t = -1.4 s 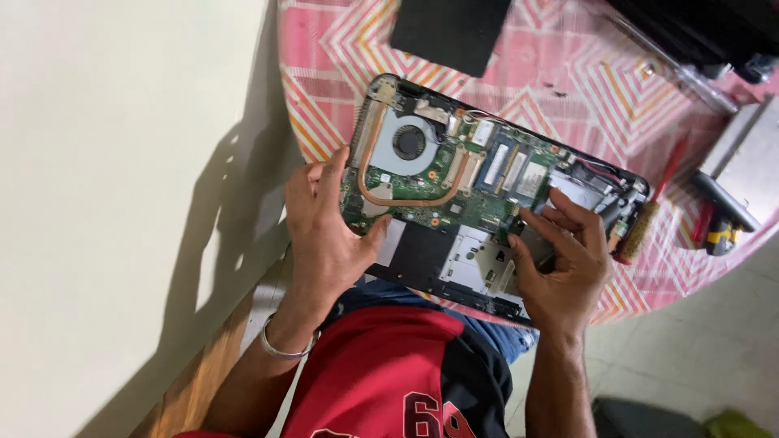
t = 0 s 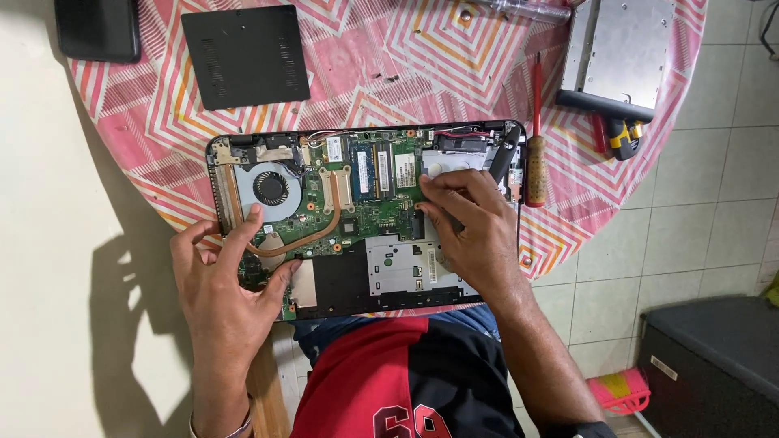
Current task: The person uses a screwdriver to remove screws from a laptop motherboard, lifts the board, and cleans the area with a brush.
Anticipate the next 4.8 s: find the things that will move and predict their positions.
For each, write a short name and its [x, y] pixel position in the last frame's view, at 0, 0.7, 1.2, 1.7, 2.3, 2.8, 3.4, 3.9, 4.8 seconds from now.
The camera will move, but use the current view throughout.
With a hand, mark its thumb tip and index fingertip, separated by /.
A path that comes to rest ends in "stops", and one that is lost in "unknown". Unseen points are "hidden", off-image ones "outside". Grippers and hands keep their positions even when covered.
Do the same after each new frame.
green laptop motherboard: [331, 204] [333, 204] [338, 201] [327, 202] [323, 209] [314, 215] [310, 223] [312, 222] [323, 210]
left hand: [296, 263]/[256, 211] [298, 258]/[258, 212] [298, 261]/[258, 212] [292, 289]/[218, 250] [295, 317]/[226, 294] [285, 319]/[219, 303] [271, 329]/[219, 311] [267, 325]/[233, 310] [296, 318]/[239, 311]
right hand: [422, 204]/[423, 179] [432, 195]/[419, 187] [432, 190]/[422, 183] [416, 211]/[429, 167] [394, 246]/[407, 213] [392, 251]/[405, 223] [397, 252]/[404, 223] [398, 254]/[401, 224] [392, 247]/[402, 219]

